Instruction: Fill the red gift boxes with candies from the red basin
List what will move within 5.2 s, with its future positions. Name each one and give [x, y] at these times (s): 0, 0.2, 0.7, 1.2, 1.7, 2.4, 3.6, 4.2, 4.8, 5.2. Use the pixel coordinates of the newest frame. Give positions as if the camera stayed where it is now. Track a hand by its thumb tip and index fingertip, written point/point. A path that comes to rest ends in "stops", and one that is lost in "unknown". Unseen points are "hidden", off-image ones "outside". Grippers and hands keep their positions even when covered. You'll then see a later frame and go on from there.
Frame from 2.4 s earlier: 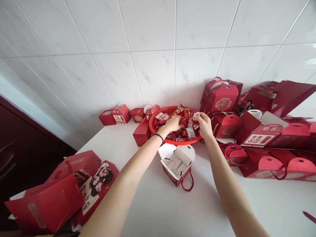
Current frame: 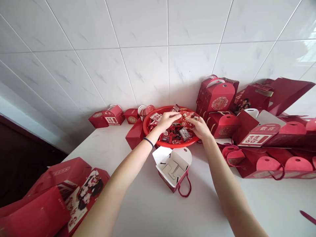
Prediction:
red gift box with gold emblem and cord handle: [173, 170] [173, 170] [173, 170] [173, 170] [173, 171] [173, 172] [176, 181] [179, 182] [186, 177] [301, 185]
handful of wrapped candies: [190, 119] [190, 119] [198, 114] [194, 125] [180, 152] [170, 170] hidden hidden hidden hidden
left hand: [181, 115]/[183, 114] [179, 124]/[182, 126] [180, 133]/[179, 131] [178, 138]/[179, 140] [159, 170]/[166, 155] [158, 172]/[165, 153] [164, 195]/[183, 162] [180, 178]/[178, 169] [189, 172]/[182, 168] [190, 174]/[190, 165]
right hand: [185, 117]/[185, 115] [189, 114]/[190, 113] [197, 109]/[195, 106] [190, 124]/[188, 119] [173, 158]/[177, 156] [169, 151]/[172, 151] [183, 171]/[183, 157] [191, 164]/[187, 160] [180, 189]/[194, 156] [280, 174]/[307, 155]

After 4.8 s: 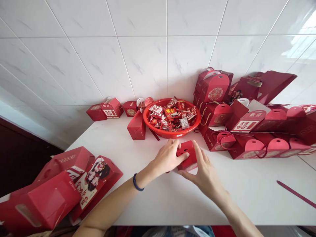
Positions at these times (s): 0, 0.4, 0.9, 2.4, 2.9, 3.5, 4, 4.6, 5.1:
red gift box with gold emblem and cord handle: [185, 157] [272, 142] [306, 132] [293, 129] stops
red gift box with white label and rounded flaps: [72, 163] [72, 163] [72, 163] [72, 163] [69, 166] [107, 131] [181, 157] [176, 160] [176, 158]
left hand: [188, 154]/[181, 151] [189, 153]/[189, 146] [186, 152]/[186, 148] [173, 114]/[175, 110] [82, 153]/[76, 138] [104, 132]/[110, 110] [170, 172]/[194, 181] [169, 171]/[165, 172] [165, 164]/[170, 154]
right hand: [180, 168]/[191, 141] [262, 147]/[282, 131] [296, 127]/[312, 120] unknown

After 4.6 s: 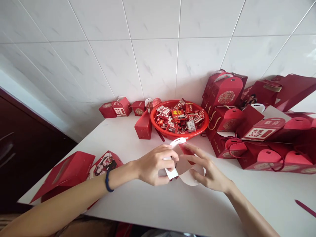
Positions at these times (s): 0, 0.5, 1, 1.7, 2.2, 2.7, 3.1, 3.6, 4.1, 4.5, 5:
red gift box with white label and rounded flaps: [181, 163] [180, 161] [182, 158] stops
handful of wrapped candies: hidden hidden hidden [188, 110] [202, 112] [201, 113] [197, 113] [196, 112] [213, 107] stops
left hand: [173, 173]/[169, 174] [169, 166]/[175, 157] [173, 165]/[174, 153] [176, 125]/[180, 127] [183, 134]/[182, 130] [184, 112]/[178, 114] [186, 113]/[182, 113] [187, 103]/[189, 108] [195, 124]/[200, 122] [189, 122]/[191, 123] [195, 118]/[197, 118]
right hand: [190, 170]/[179, 157] [189, 170]/[186, 147] [191, 156]/[192, 141] [185, 116]/[191, 113] [200, 111]/[201, 111] [199, 109]/[197, 108] [195, 108]/[193, 109] [194, 110]/[194, 106] [210, 101]/[212, 100] [213, 102]/[215, 100] [214, 102]/[214, 98]

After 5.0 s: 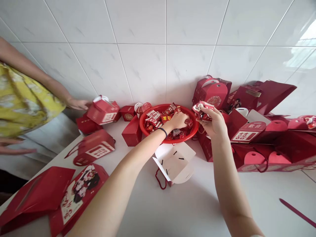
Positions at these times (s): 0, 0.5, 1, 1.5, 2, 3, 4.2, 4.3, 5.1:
red gift box with white label and rounded flaps: [173, 164] [173, 164] [173, 168] [172, 169] [172, 171] [173, 173] [181, 176] [183, 177] [281, 148]
handful of wrapped candies: [202, 111] [192, 123] [177, 146] [172, 162] [170, 171] hidden hidden hidden hidden
left hand: [186, 123]/[188, 123] [168, 152]/[175, 143] [154, 169]/[161, 156] [153, 169]/[161, 156] [152, 172]/[155, 165] [165, 166]/[173, 152] [184, 175]/[182, 167] [185, 180]/[187, 168] [169, 164]/[174, 154]
right hand: [201, 108]/[201, 104] [188, 126]/[184, 115] [173, 155]/[170, 155] [169, 151]/[169, 156] [184, 151]/[187, 149] [185, 198]/[179, 173] [177, 180]/[183, 157] [181, 181]/[186, 159] [265, 138]/[302, 129]

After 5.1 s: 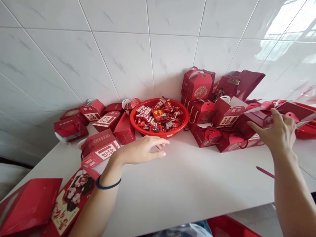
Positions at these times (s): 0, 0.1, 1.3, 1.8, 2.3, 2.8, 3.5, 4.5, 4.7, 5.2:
red gift box with white double-happiness label: [101, 147] [101, 147] hidden [93, 149] [156, 144] [163, 160] [166, 165] [171, 155] stops
handful of red and silver wrapped candies: hidden hidden hidden hidden hidden hidden hidden hidden [165, 119] [169, 111]
right hand: [243, 120]/[269, 109] [244, 122]/[281, 109] [223, 128]/[239, 115] [195, 131]/[198, 123] [174, 141]/[171, 128] [175, 156]/[171, 140] [168, 166]/[167, 148] [165, 126]/[165, 118] [166, 125]/[162, 120] [169, 114]/[169, 109]

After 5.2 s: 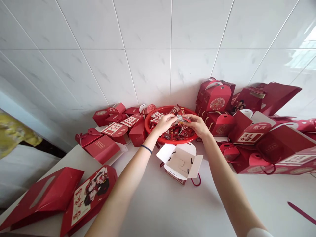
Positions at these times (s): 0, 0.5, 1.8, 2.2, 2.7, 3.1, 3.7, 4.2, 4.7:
red gift box with white double-happiness label: [180, 165] [180, 165] [180, 165] [180, 165] [180, 165] [180, 165] [180, 165] [180, 165] [183, 172]
handful of red and silver wrapped candies: [183, 119] [185, 120] [191, 115] [192, 115] [189, 128] [187, 148] [178, 164] stops
left hand: [176, 118]/[177, 116] [177, 126]/[183, 120] [186, 130]/[190, 132] [186, 125]/[185, 128] [179, 145]/[182, 145] [172, 148]/[180, 145] [170, 144]/[176, 140] [165, 147]/[164, 148] [181, 181]/[188, 163]
right hand: [182, 122]/[182, 117] [183, 114]/[184, 119] [190, 118]/[191, 112] [191, 116]/[190, 111] [187, 130]/[182, 124] [184, 151]/[182, 150] [183, 160]/[175, 156] [201, 168]/[197, 157] [192, 163]/[197, 154]

